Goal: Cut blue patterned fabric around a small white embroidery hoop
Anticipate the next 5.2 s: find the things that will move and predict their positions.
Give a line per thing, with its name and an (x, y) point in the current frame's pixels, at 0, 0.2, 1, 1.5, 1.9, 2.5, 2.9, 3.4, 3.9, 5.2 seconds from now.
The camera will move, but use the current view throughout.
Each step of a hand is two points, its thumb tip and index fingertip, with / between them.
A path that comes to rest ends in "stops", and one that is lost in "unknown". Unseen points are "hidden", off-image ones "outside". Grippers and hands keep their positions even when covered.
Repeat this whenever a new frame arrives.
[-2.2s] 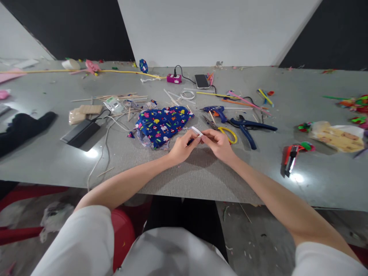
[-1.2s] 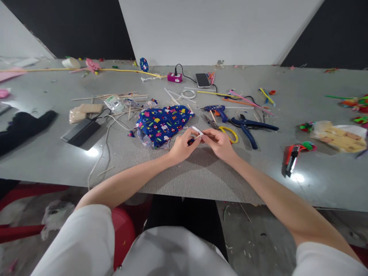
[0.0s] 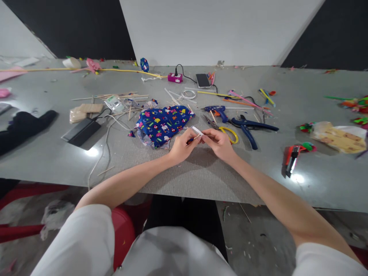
small white hoop with wooden stick: (198, 132) (198, 132) (198, 131) (198, 131) (197, 131) (197, 132) (198, 131) (206, 131) (203, 137) (192, 136)
left hand: (201, 138)/(196, 141) (200, 137)/(198, 142) (201, 137)/(196, 136) (200, 137)/(196, 141) (198, 135)/(196, 142) (197, 134)/(196, 141) (197, 136)/(196, 134) (195, 134)/(194, 136) (195, 133)/(193, 134) (184, 126)/(188, 123)
right hand: (202, 137)/(199, 136) (202, 137)/(198, 135) (201, 137)/(200, 135) (202, 136)/(199, 135) (202, 136)/(200, 135) (202, 137)/(198, 136) (202, 137)/(199, 136) (223, 126)/(226, 119) (219, 139)/(227, 132) (215, 142)/(223, 134)

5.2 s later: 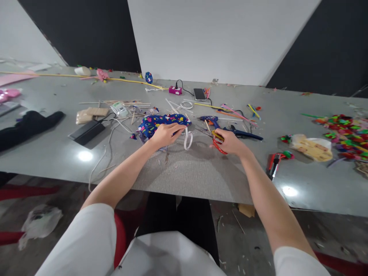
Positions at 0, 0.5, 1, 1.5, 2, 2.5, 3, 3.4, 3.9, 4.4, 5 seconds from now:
small white hoop with wooden stick: (188, 140) (188, 141) (189, 140) (188, 138) (187, 139) (187, 139) (189, 141) (199, 130) (187, 136) stops
left hand: (181, 131)/(186, 128) (181, 133)/(187, 131) (180, 133)/(187, 129) (180, 135)/(189, 132) (180, 135)/(189, 132) (180, 134)/(189, 131) (180, 129)/(185, 124) (182, 130)/(186, 126) (187, 131)/(189, 131) (189, 136)/(192, 133) (191, 142)/(195, 139)
right hand: (208, 146)/(215, 140) (208, 148)/(213, 144) (211, 144)/(215, 144) (210, 146)/(210, 143) (209, 147)/(212, 145) (210, 146)/(216, 147) (209, 144)/(215, 141) (209, 141)/(217, 137) (210, 140)/(218, 139) (213, 145)/(213, 141) (196, 140)/(197, 144)

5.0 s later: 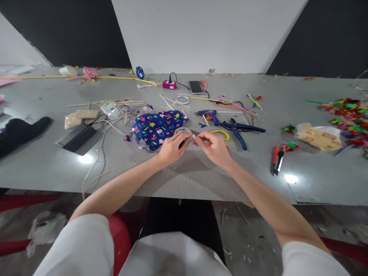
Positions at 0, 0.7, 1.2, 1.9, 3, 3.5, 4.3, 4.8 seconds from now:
small blue patterned fabric piece: hidden hidden hidden hidden hidden (182, 141) (186, 133) (194, 136)
left hand: (189, 141)/(193, 137) (189, 141)/(192, 138) (190, 141)/(193, 139) (191, 141)/(193, 141) (191, 140)/(190, 148) (179, 132)/(185, 127) (182, 134)/(181, 139) (188, 139)/(190, 141)
right hand: (193, 140)/(194, 143) (193, 139)/(194, 141) (193, 139)/(194, 140) (197, 139)/(195, 140) (198, 143)/(191, 140) (199, 139)/(197, 139) (203, 133)/(202, 133) (200, 136)/(199, 136)

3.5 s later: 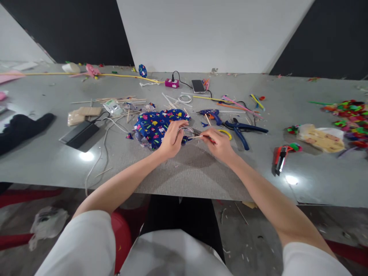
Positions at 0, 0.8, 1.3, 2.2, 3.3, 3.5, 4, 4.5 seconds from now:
small blue patterned fabric piece: (185, 140) (189, 132) (196, 135) (193, 139) (193, 137) (195, 140) (193, 142) (191, 143)
left hand: (181, 130)/(188, 125) (185, 133)/(184, 138) (191, 138)/(192, 140) (189, 142)/(196, 139) (188, 144)/(195, 141) (187, 144)/(193, 140) (186, 141)/(189, 139) (186, 139)/(188, 140)
right hand: (202, 138)/(200, 138) (206, 132)/(204, 132) (203, 135)/(201, 135) (199, 142)/(195, 136) (200, 142)/(197, 139) (202, 142)/(198, 134) (200, 141)/(198, 144) (198, 143)/(197, 144)

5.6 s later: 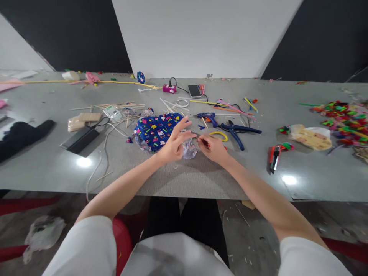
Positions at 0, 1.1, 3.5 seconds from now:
small white hoop with wooden stick: (184, 136) (182, 137) (187, 146)
small blue patterned fabric piece: (189, 150) (190, 151) (193, 160)
white sheet: (321, 132) (321, 132) (335, 89)
left hand: (185, 143)/(195, 134) (192, 144)/(198, 133) (166, 165)/(174, 165)
right hand: (199, 142)/(198, 144) (198, 141)/(197, 144) (344, 85)/(329, 84)

